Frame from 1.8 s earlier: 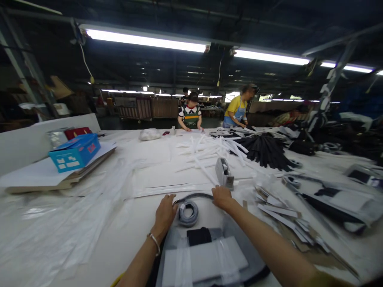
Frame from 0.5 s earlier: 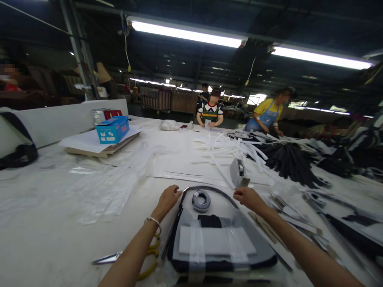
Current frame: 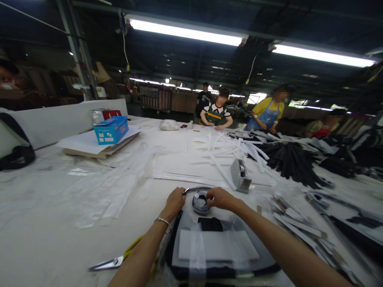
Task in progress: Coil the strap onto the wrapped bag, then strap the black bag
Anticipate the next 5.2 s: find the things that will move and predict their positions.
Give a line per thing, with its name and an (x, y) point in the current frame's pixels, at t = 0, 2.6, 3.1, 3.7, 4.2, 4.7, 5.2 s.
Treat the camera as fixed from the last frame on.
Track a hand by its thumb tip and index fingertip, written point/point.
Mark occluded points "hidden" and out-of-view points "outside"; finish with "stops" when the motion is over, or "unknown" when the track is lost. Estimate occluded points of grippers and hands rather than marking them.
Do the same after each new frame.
black bag with buckled strap, wrapped in white sheet: (217, 241) (208, 233) (220, 241) stops
clear plastic sleeve: hidden (273, 199) (276, 188) (261, 190) (213, 182) (214, 193) (197, 206)
left hand: (182, 196)/(186, 192) (198, 184)/(198, 182) (275, 194)/(275, 193) (265, 176)/(265, 180) (206, 171)/(201, 173) (213, 185)/(209, 188) (194, 181)/(189, 190)
right hand: (210, 205)/(206, 202) (271, 184)/(269, 187) (274, 193)/(270, 191) (262, 197)/(258, 197) (262, 182)/(259, 182) (212, 206)/(212, 209) (209, 216)/(213, 220)

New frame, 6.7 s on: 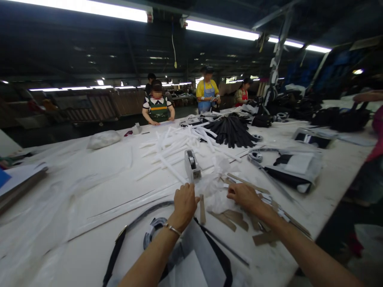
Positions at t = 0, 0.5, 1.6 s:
left hand: (197, 198)/(195, 190) (195, 191)/(193, 192) (192, 195)/(196, 196)
right hand: (230, 195)/(229, 194) (214, 186)/(208, 173) (214, 179)/(211, 173)

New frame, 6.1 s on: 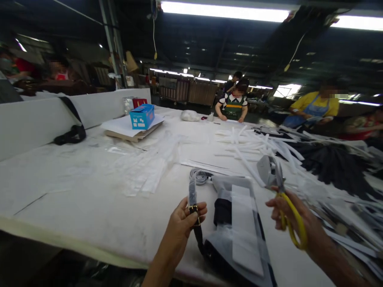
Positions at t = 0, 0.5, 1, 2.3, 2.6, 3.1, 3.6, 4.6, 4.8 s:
black bag with buckled strap, wrapped in white sheet: (238, 228) (242, 231) (241, 228) (241, 224) (235, 216) hidden hidden (245, 222) (246, 222)
yellow-handled scissors: hidden hidden (238, 270) (222, 244) (223, 238) (162, 209) (153, 208) (158, 209) (158, 209)
left hand: (198, 211)/(195, 198) (212, 228)/(208, 208) (214, 232)/(209, 210) (213, 232)/(213, 216) (205, 230)/(208, 217) unknown

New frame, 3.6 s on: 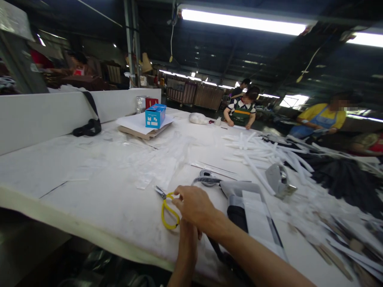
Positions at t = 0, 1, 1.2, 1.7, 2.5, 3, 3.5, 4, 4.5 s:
right hand: (178, 204)/(177, 197) (217, 226)/(209, 205) (215, 232)/(208, 218) (214, 232)/(217, 228) (211, 209)/(213, 214) (216, 212)/(219, 220) (215, 222)/(212, 220) (215, 219)/(217, 222) (217, 218)/(220, 223)

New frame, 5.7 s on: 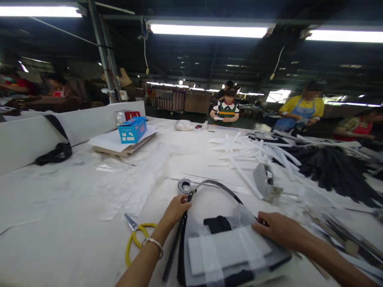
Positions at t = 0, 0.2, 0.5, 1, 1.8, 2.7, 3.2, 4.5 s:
black bag with buckled strap, wrapped in white sheet: (227, 247) (225, 250) (224, 250) (218, 247) (218, 228) (220, 240) (221, 243) (219, 231)
coiled strap in plastic wrap: (186, 186) (186, 186) (188, 186) (192, 164) (188, 165) (206, 186) (208, 204) (199, 207)
left hand: (192, 204)/(190, 200) (192, 203)/(193, 198) (182, 193)/(188, 188) (193, 190)/(192, 188) (191, 201)/(194, 199) (189, 199)/(191, 189) (190, 200)/(194, 194) (190, 197)/(193, 194)
right hand: (254, 222)/(261, 227) (267, 232)/(276, 242) (251, 205)/(250, 205) (199, 196)/(195, 188) (191, 171)/(188, 165) (208, 197)/(202, 188) (212, 199)/(208, 198) (196, 197)/(193, 190)

